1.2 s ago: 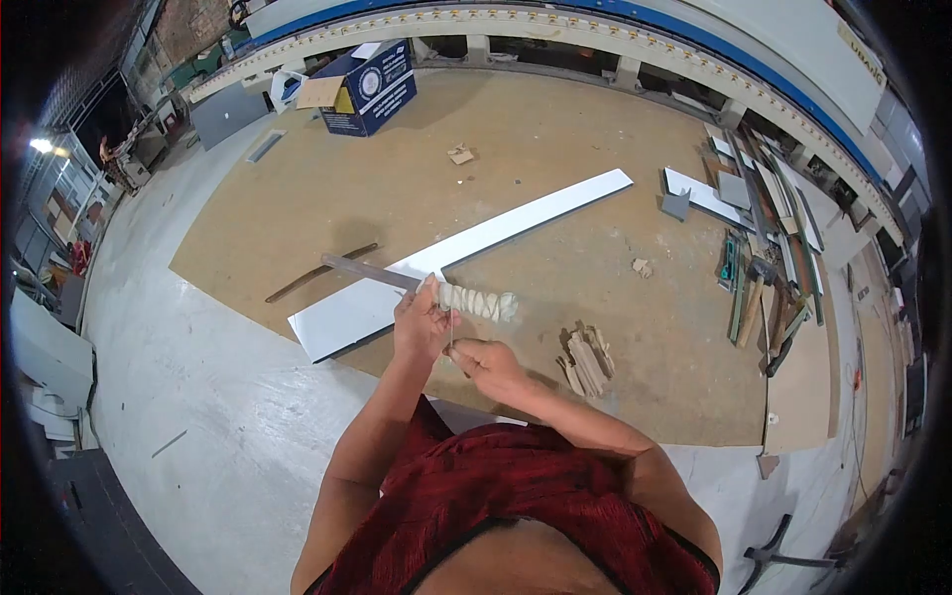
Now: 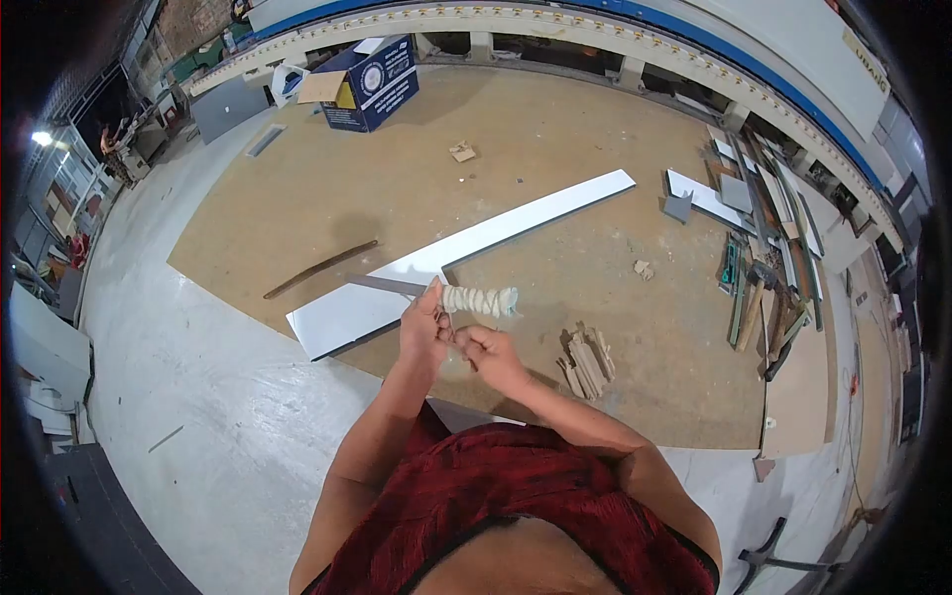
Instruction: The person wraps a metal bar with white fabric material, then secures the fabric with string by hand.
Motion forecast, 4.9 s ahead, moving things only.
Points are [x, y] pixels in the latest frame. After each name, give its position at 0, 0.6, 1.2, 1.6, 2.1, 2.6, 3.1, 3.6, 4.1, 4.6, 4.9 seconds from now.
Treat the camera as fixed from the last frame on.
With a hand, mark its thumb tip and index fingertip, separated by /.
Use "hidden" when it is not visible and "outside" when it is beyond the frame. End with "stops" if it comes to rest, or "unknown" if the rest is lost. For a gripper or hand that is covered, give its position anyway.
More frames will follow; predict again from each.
metal bar wrapped with white fabric and string: [446, 297] [448, 308] [465, 332] [472, 340] [477, 339] [479, 349] [485, 332] [490, 334] [494, 348] [494, 337] [494, 340]
left hand: [439, 283]/[440, 296] [457, 312]/[450, 321] [463, 324]/[456, 317] [470, 331]/[467, 328] [471, 332]/[471, 330] [473, 335]/[478, 340] [470, 333]/[478, 331] [476, 333]/[485, 330] [481, 336]/[489, 341] [482, 344]/[487, 347] [480, 347]/[494, 354]
right hand: [464, 342]/[461, 343] [470, 317]/[477, 315] [477, 319]/[467, 312] [477, 327]/[467, 319] [483, 318]/[475, 311] [472, 323]/[458, 314] [492, 333]/[498, 336] [490, 333]/[486, 331] [486, 330]/[486, 326] [506, 331]/[510, 339] [505, 338]/[506, 345]

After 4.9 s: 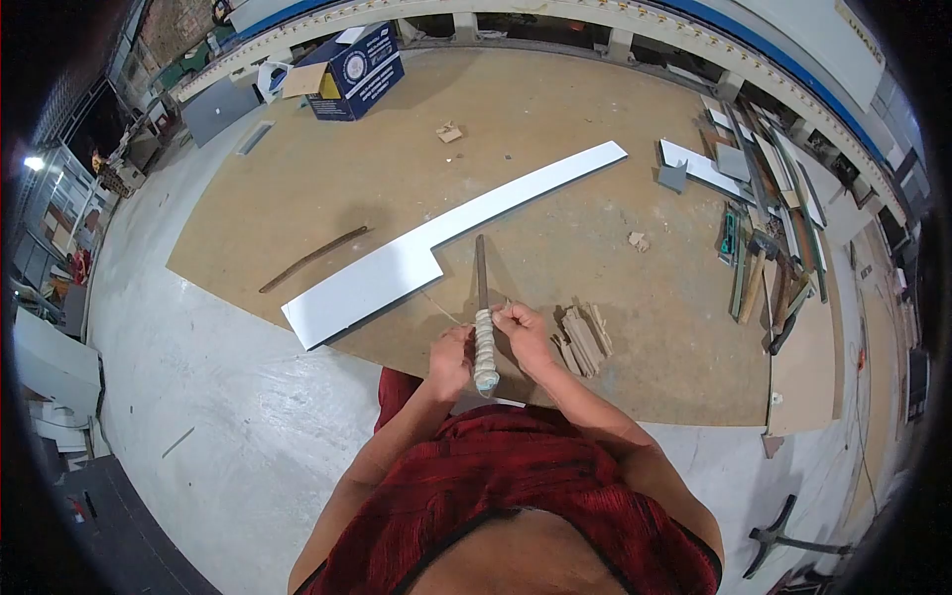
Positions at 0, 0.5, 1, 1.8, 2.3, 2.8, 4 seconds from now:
metal bar wrapped with white fabric and string: [483, 318] [477, 324] [472, 319] [475, 330] [485, 340] [491, 338] [492, 344]
left hand: [470, 326]/[485, 333] [467, 333]/[480, 338] [462, 320]/[478, 327] [470, 322]/[472, 321] [476, 335]/[477, 333] [486, 342]/[486, 336] [488, 341]/[491, 343]
right hand: [495, 317]/[497, 323] [487, 323]/[488, 324] [479, 317]/[482, 319] [484, 319]/[481, 321] [489, 327]/[482, 324] [515, 335]/[514, 334] [491, 330]/[489, 327]

